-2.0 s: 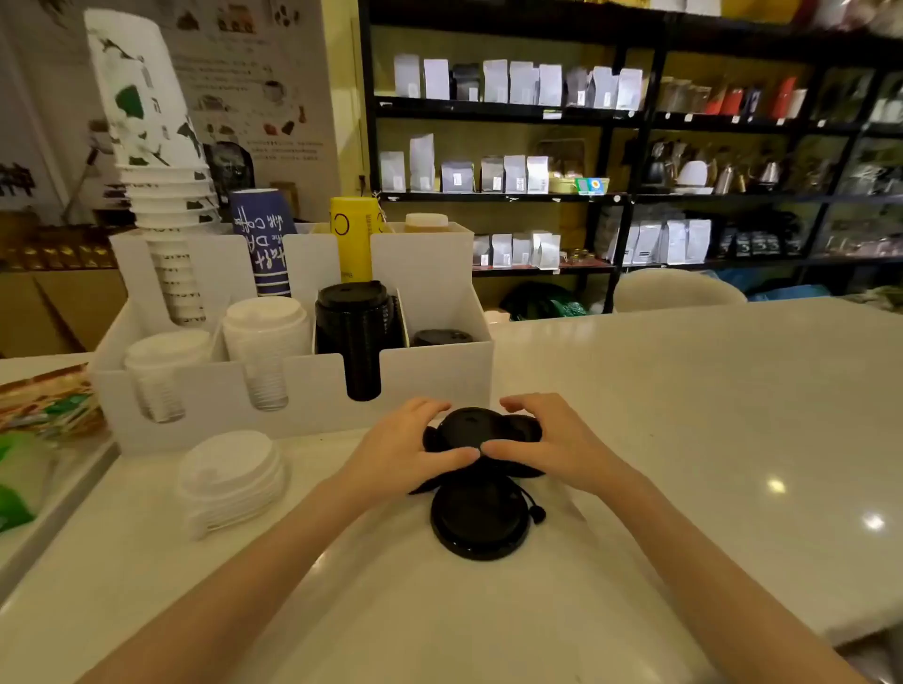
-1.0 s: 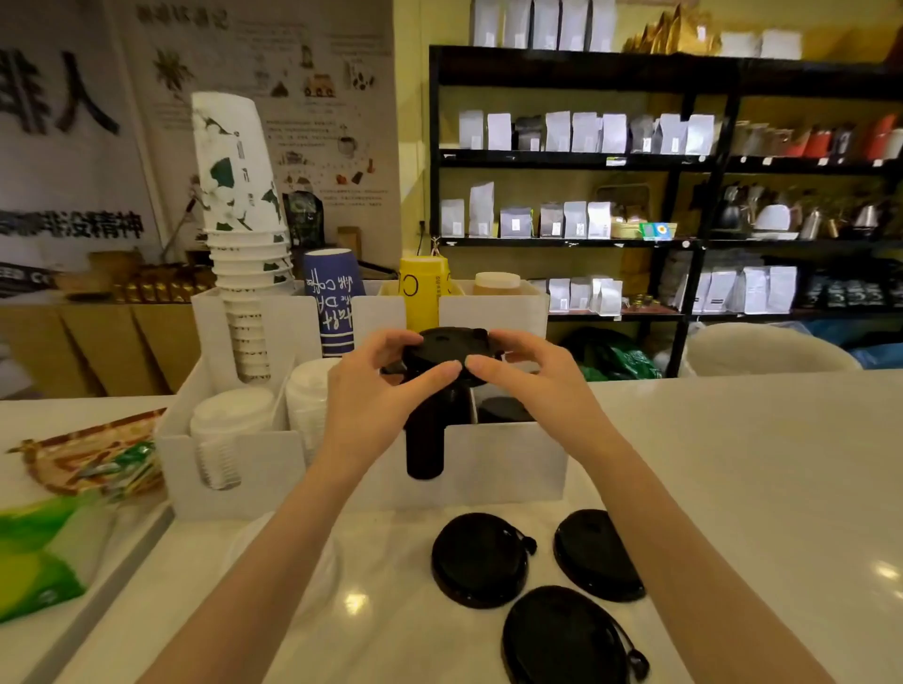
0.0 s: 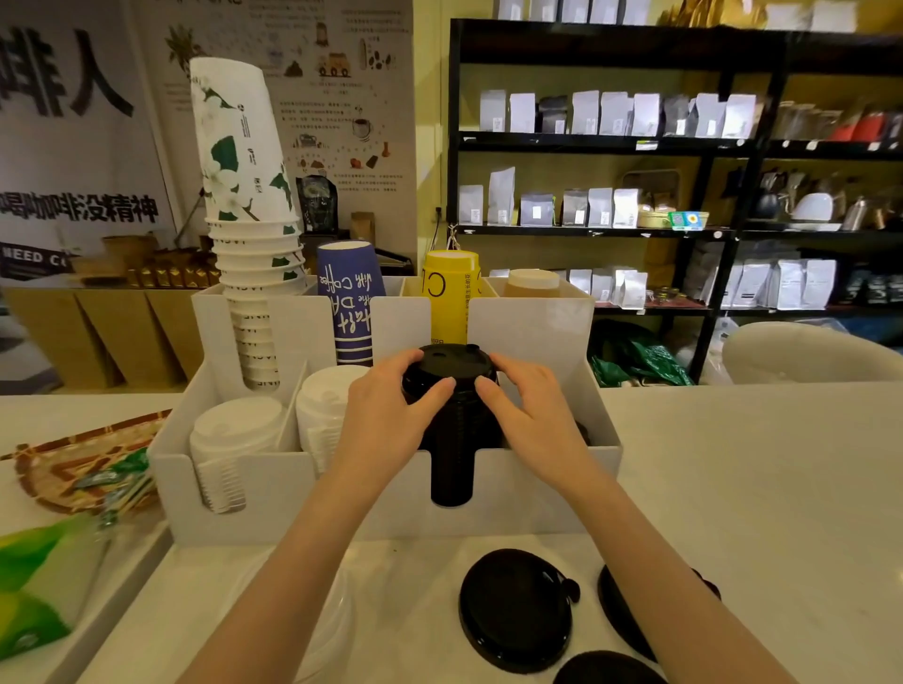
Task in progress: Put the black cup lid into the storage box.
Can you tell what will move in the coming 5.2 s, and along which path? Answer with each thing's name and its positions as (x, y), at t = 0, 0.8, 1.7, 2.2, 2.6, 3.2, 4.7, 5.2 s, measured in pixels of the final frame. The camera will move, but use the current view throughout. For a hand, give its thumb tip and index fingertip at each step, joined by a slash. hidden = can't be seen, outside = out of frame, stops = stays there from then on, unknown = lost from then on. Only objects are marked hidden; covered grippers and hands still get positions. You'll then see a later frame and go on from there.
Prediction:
black cup lid: (643, 611) (643, 611) (661, 603) (668, 553) (565, 389) (450, 355) (446, 368) (446, 368)
left hand: (450, 370)/(426, 333) (449, 387)/(428, 341) (676, 632)/(647, 549) (688, 582)/(656, 490) (584, 408)/(546, 339) (453, 363)/(433, 329) (514, 466)/(519, 450) (522, 648)/(507, 536)
right hand: (478, 375)/(473, 349) (492, 407)/(497, 365) (719, 637)/(733, 583) (720, 589)/(708, 554) (630, 398)/(619, 369) (498, 364)/(476, 342) (547, 502)/(538, 459) (556, 627)/(560, 641)

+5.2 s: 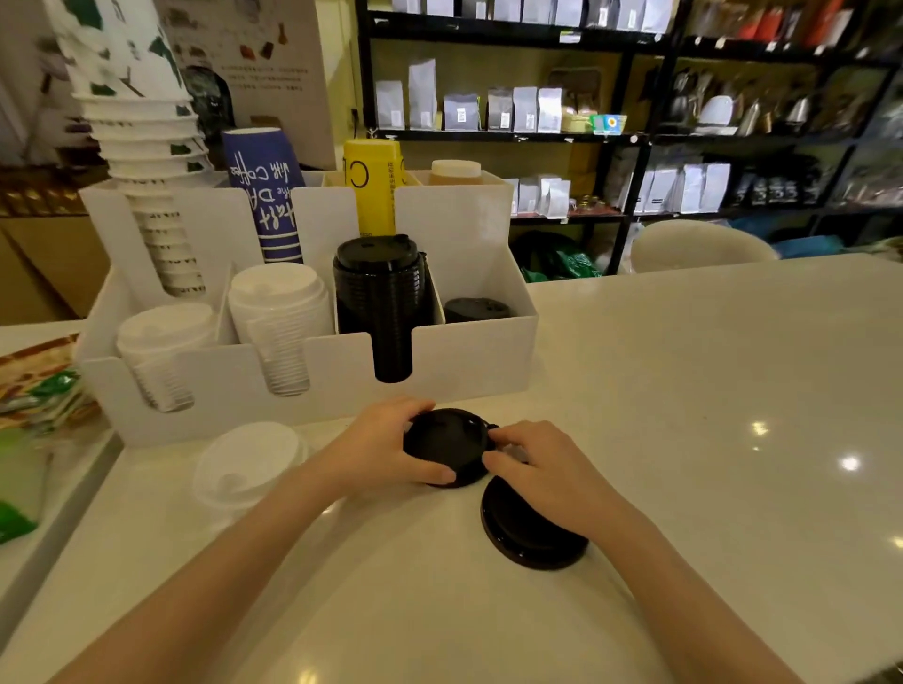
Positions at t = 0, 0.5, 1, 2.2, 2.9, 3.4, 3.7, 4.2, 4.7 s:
black cup lid: (449, 446) (447, 399) (388, 231) (376, 246) (375, 249) (375, 249) (375, 249) (375, 249) hidden
black cup lid: (533, 523) (533, 523) (533, 523) (533, 523) (533, 523) (537, 511) (540, 503) (519, 397) (431, 252)
left hand: (460, 471)/(444, 398) (463, 410)/(442, 345) (409, 250)/(373, 201) (385, 251)/(363, 224) (536, 381)/(544, 332) (529, 562)/(548, 459) (530, 558)/(545, 463) (517, 438)/(523, 346) (440, 285)/(412, 190)
right hand: (485, 449)/(489, 462) (492, 389)/(476, 377) (440, 234)/(431, 208) (407, 270)/(408, 234) (548, 378)/(548, 338) (579, 497)/(576, 454) (578, 504)/(566, 494) (556, 389)/(542, 368) (465, 234)/(449, 217)

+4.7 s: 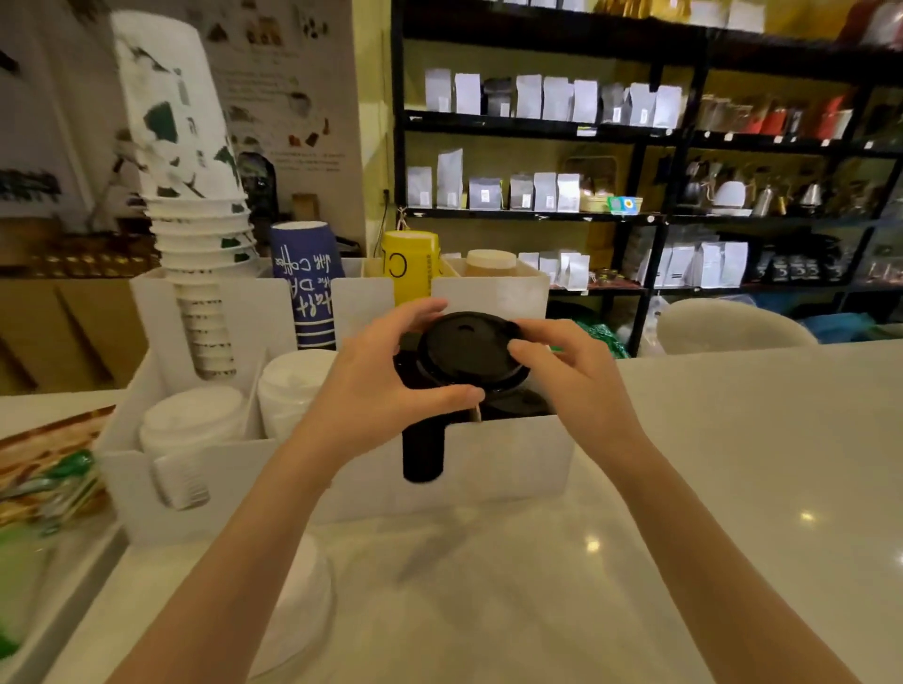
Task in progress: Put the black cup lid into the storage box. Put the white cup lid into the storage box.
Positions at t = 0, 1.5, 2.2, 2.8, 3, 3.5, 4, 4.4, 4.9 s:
black cup lid: (473, 351) (414, 336) stops
small stack of white cup lids: (286, 599) (286, 599) (286, 599) (286, 599) (254, 610) (247, 603) (156, 443) (160, 356) (179, 385)
left hand: (484, 392)/(457, 292) (424, 353)/(397, 314) (360, 347)/(333, 296) (295, 646)/(222, 498) (291, 679)/(218, 525) (272, 656)/(221, 532) (193, 490)/(123, 390) (190, 383)/(124, 322) (211, 410)/(158, 369)
right hand: (510, 336)/(493, 318) (463, 312)/(438, 330) (422, 315)/(434, 267) (295, 507)/(295, 462) (288, 544)/(290, 505) (280, 575)/(286, 525) (211, 408)/(217, 372) (194, 327)/(203, 312) (206, 362)/(212, 355)

